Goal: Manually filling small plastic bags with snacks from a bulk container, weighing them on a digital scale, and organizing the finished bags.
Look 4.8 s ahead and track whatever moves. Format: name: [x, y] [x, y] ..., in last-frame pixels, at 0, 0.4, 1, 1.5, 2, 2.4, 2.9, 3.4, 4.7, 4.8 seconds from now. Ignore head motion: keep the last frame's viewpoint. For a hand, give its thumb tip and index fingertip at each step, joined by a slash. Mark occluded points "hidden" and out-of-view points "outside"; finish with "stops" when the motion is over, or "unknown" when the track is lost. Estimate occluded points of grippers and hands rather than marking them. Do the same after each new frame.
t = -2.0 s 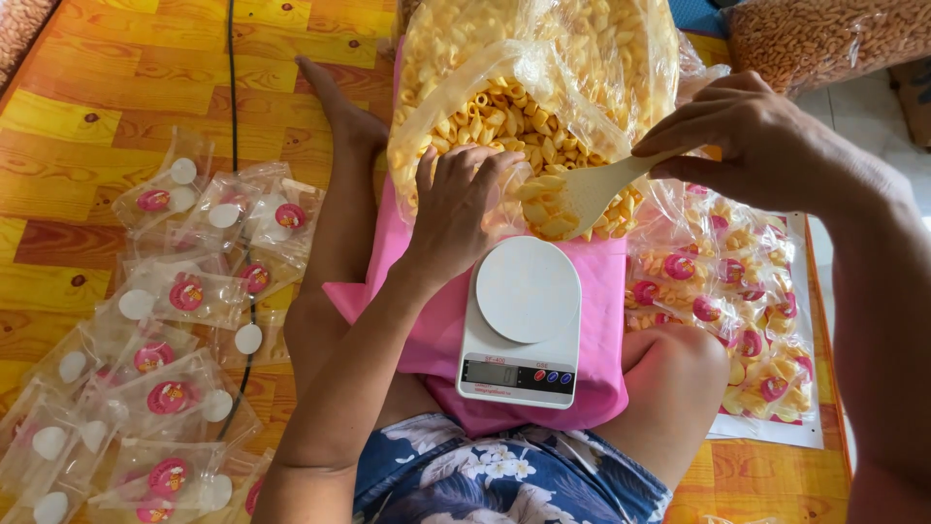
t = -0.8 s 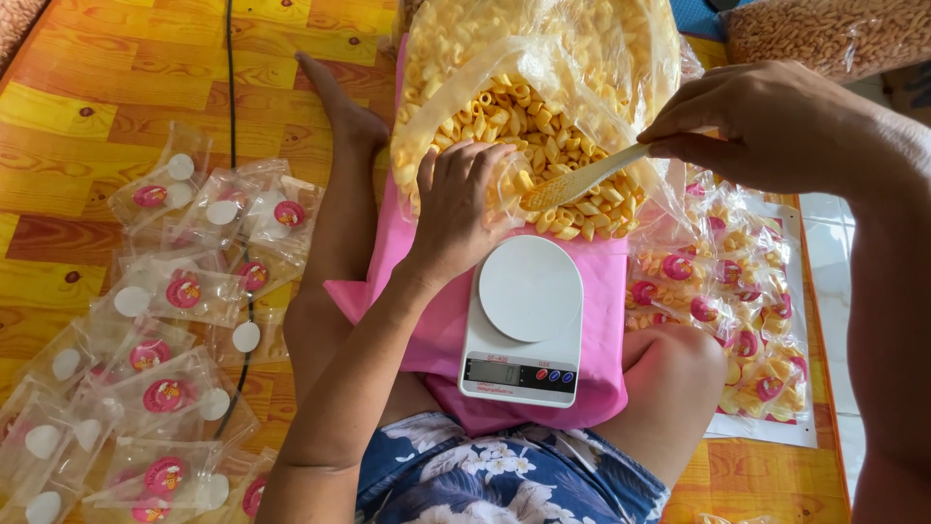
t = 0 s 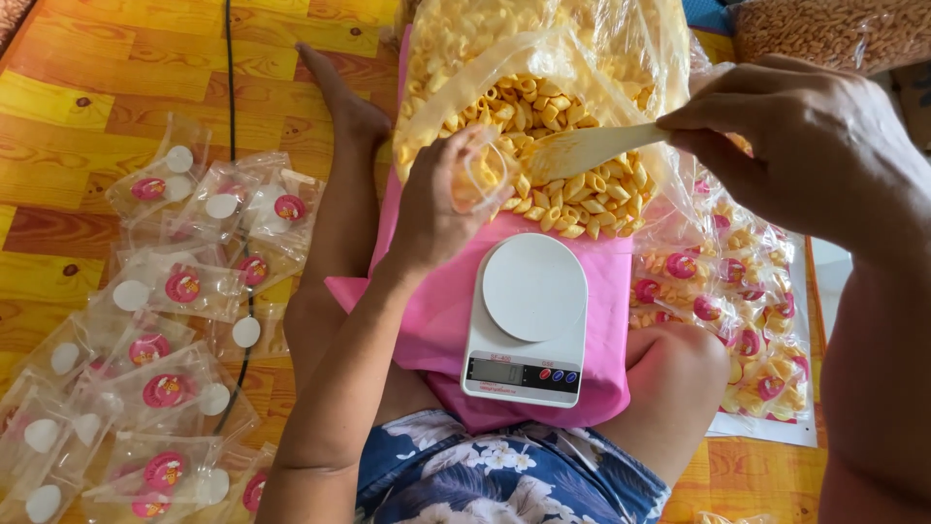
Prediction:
white plastic rice paddle: [585, 148] [575, 196] [566, 169] [605, 162] [593, 172] [571, 165] [579, 148] [545, 186] stops
small clear zip bag with pink sticker: [479, 175] [411, 169] [462, 170] [499, 176] [498, 176] [502, 168] [478, 174] [491, 228] [442, 241] [455, 261]
left hand: [503, 192]/[479, 128] [441, 156]/[403, 119] [516, 191]/[454, 126] [520, 203]/[492, 129] [518, 205]/[491, 129] [521, 196]/[490, 122] [519, 214]/[473, 130] [504, 258]/[507, 170] [480, 267]/[436, 180] [509, 312]/[444, 198]
right hand: [685, 132]/[679, 123] [614, 205]/[617, 204] [600, 190]/[590, 185] [650, 189]/[646, 177] [639, 185]/[641, 176] [628, 173]/[644, 188] [642, 182]/[620, 171] [493, 313]/[543, 206] [584, 239]/[590, 206] [582, 239]/[585, 214]

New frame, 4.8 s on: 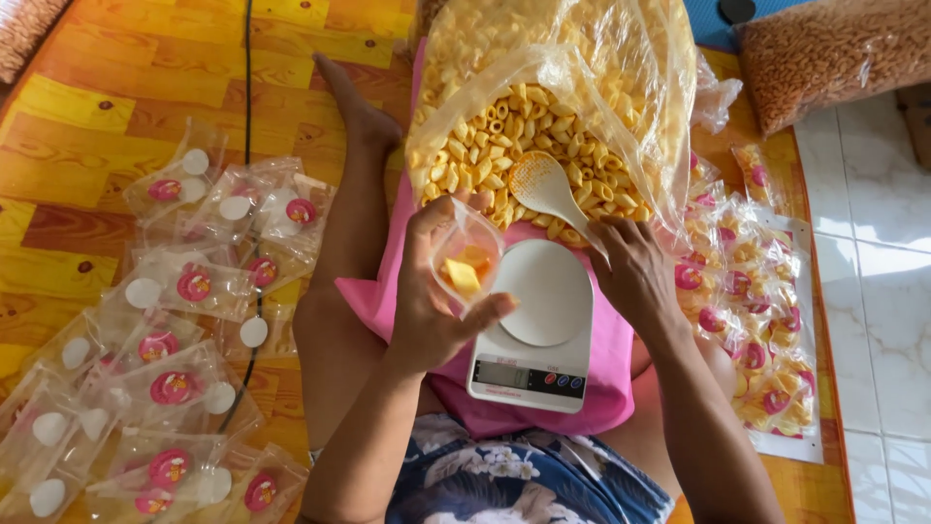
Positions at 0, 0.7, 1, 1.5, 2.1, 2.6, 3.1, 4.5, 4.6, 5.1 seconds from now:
white plastic rice paddle: [553, 194] [530, 211] [540, 225] [559, 218] [590, 192] [628, 188] [604, 195] [544, 212] [557, 206] [611, 179]
small clear zip bag with pink sticker: [465, 259] [424, 242] [430, 238] [450, 238] [483, 215] [510, 201] [518, 201] [471, 177] [476, 174] [499, 179]
left hand: [517, 308]/[456, 199] [464, 254]/[430, 201] [471, 251]/[435, 196] [501, 254]/[458, 192] [525, 244]/[486, 172] [538, 230]/[509, 156] [543, 233]/[523, 161] [508, 195]/[466, 134] [510, 196]/[466, 135] [519, 206]/[498, 141]
right hand: [587, 248]/[590, 224] [587, 232]/[585, 222] [586, 233]/[590, 234] [594, 233]/[597, 228] [630, 217]/[629, 210] [699, 226]/[704, 208] [678, 210]/[672, 203] [574, 229]/[573, 222] [590, 227]/[589, 220] [665, 214]/[665, 198]

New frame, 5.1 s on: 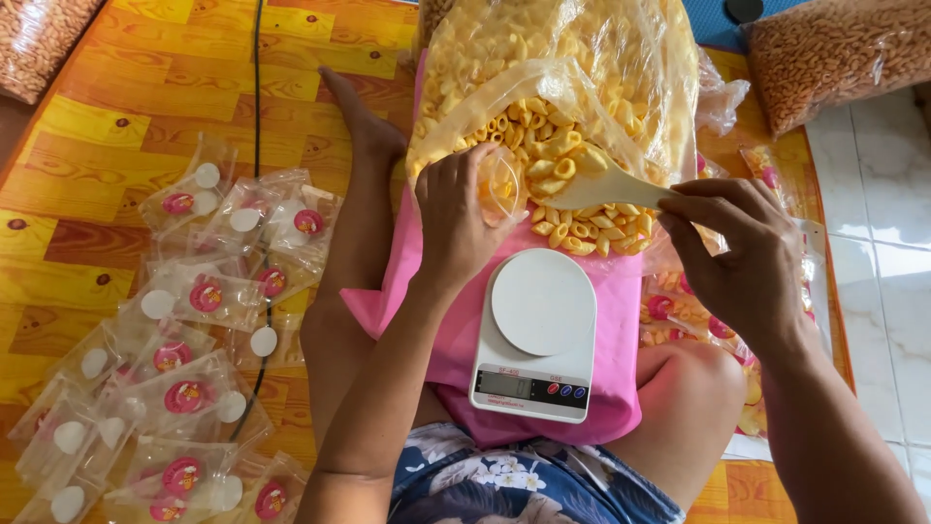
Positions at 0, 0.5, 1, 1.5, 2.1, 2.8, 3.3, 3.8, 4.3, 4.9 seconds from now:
white plastic rice paddle: [608, 185] [596, 170] [586, 137] [579, 154] [569, 237] stops
small clear zip bag with pink sticker: [499, 185] [511, 173] [517, 150] [512, 145] [526, 174] [532, 177] [535, 194] [530, 192] [535, 218] [514, 251]
left hand: [520, 211]/[496, 147] [532, 198]/[508, 138] [547, 176]/[502, 106] [551, 180]/[494, 108] [550, 197]/[514, 132] [547, 201]/[529, 129] [548, 203]/[529, 149] [554, 208]/[523, 143] [524, 258]/[525, 209] [534, 235]/[537, 208]
right hand: [666, 218]/[665, 202] [635, 186]/[638, 178] [632, 145]/[640, 149] [619, 183]/[612, 177] [544, 179]/[544, 166] [533, 189]/[536, 171] [556, 211]/[536, 210] [527, 227]/[533, 210] [592, 190]/[583, 192] [566, 218]/[556, 205]

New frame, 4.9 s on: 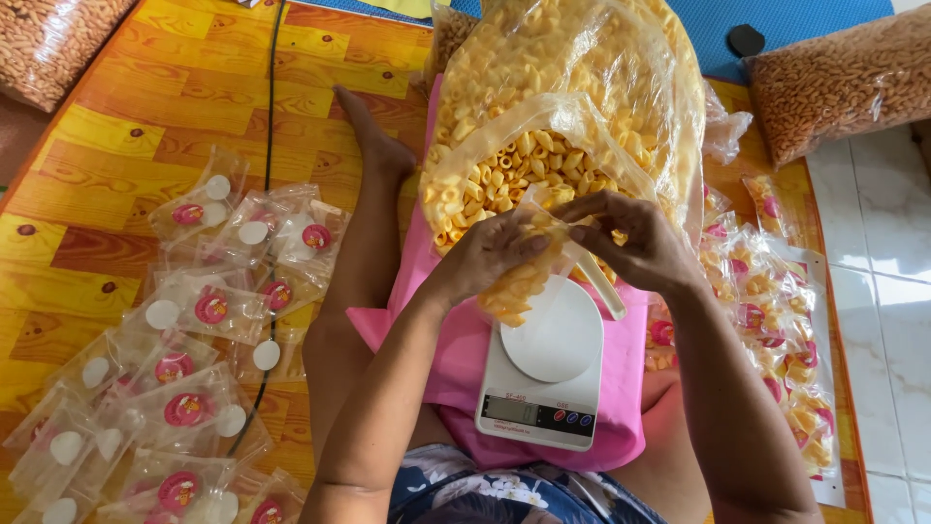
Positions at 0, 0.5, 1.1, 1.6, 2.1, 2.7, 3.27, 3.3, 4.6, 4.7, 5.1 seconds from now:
small clear zip bag with pink sticker: [524, 265] [518, 273] [550, 362] [566, 404] [584, 395] [596, 423] [601, 427] [601, 425] [562, 335] stops
left hand: [545, 250]/[548, 223] [535, 267]/[536, 246] [562, 382]/[562, 331] [583, 432]/[583, 364] [585, 403]/[575, 384] [590, 432]/[585, 414] [583, 440]/[579, 420] [582, 440]/[579, 419] [504, 351]/[492, 311] [506, 347]/[499, 310] [510, 344]/[502, 297]
right hand: [577, 234]/[567, 221] [546, 266]/[551, 234] [572, 374]/[575, 328] [598, 404]/[580, 388] [597, 405]/[612, 360] [618, 425]/[620, 398] [614, 435]/[625, 424] [610, 436]/[624, 423] [629, 348]/[648, 318] stops

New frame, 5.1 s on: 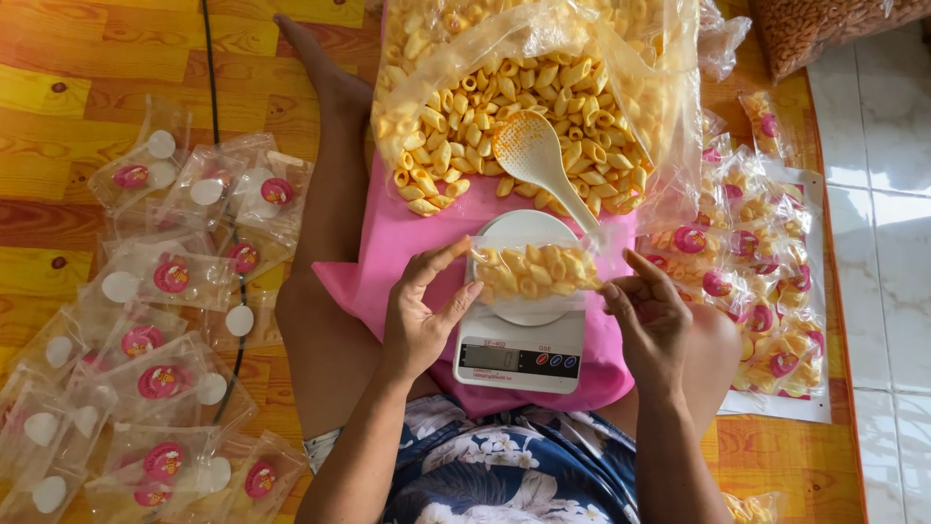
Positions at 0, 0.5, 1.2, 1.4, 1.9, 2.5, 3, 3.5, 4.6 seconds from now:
small clear zip bag with pink sticker: [534, 271] [555, 282] [536, 259] [536, 259] [536, 259] [536, 259] [536, 259] [571, 281] hidden
left hand: [483, 288]/[471, 239] [486, 300]/[493, 304] [430, 261]/[425, 237] [397, 260]/[401, 221] [399, 277]/[412, 234] [403, 269]/[416, 233] [474, 307]/[468, 251] [514, 343]/[507, 278] [252, 302]/[198, 291]
right hand: [609, 289]/[628, 255] [636, 276]/[633, 274] [656, 270]/[694, 249] [712, 281]/[725, 246] [676, 289]/[696, 242] [685, 285]/[695, 238] [619, 306]/[670, 247] [657, 319]/[734, 247] [764, 260]/[823, 258]

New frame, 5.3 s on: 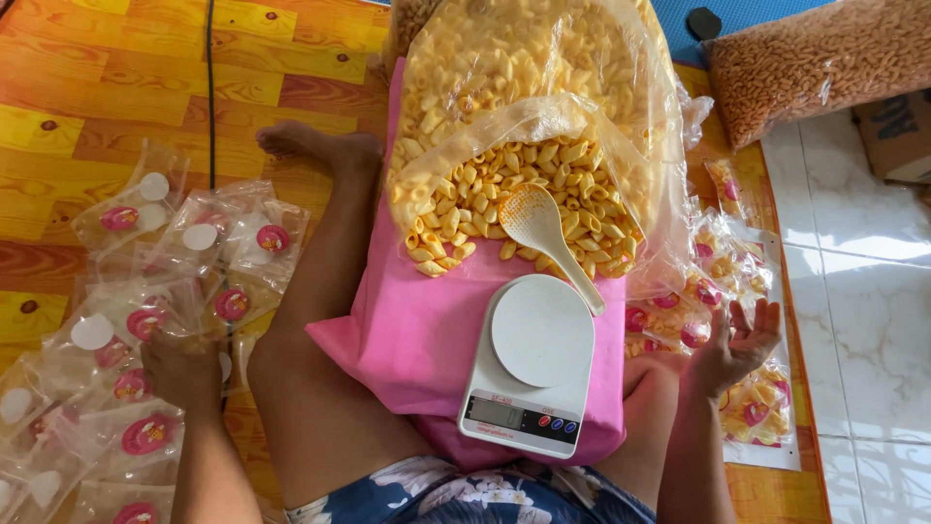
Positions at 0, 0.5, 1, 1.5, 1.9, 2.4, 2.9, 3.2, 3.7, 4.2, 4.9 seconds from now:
white plastic rice paddle: [544, 233] [544, 233] [544, 233] [544, 233] [544, 233] [544, 233] [544, 233] [551, 231] [544, 212] [547, 199] [476, 245]
small clear zip bag with pink sticker: [147, 322] [91, 325] [431, 347] [573, 346] [530, 451] [531, 480] [516, 467] [473, 440] [384, 360] [367, 327] [356, 320]
left hand: [217, 334]/[155, 329] [78, 374]/[79, 371] [366, 353]/[373, 342] [506, 467]/[475, 355] [570, 491]/[500, 415] [540, 485]/[531, 391] [559, 485]/[534, 374] [492, 416]/[472, 351] [435, 345]/[408, 274] [429, 312]/[414, 254] [414, 315]/[401, 260]
right hand: [719, 313]/[772, 304] [731, 316]/[797, 305] [566, 368]/[622, 294] [606, 345]/[662, 283] [518, 406]/[518, 322] [530, 504]/[521, 495] [533, 492]/[535, 465] [603, 302]/[594, 293] [579, 268]/[590, 244] [590, 236]/[591, 216] [528, 252]/[532, 261]

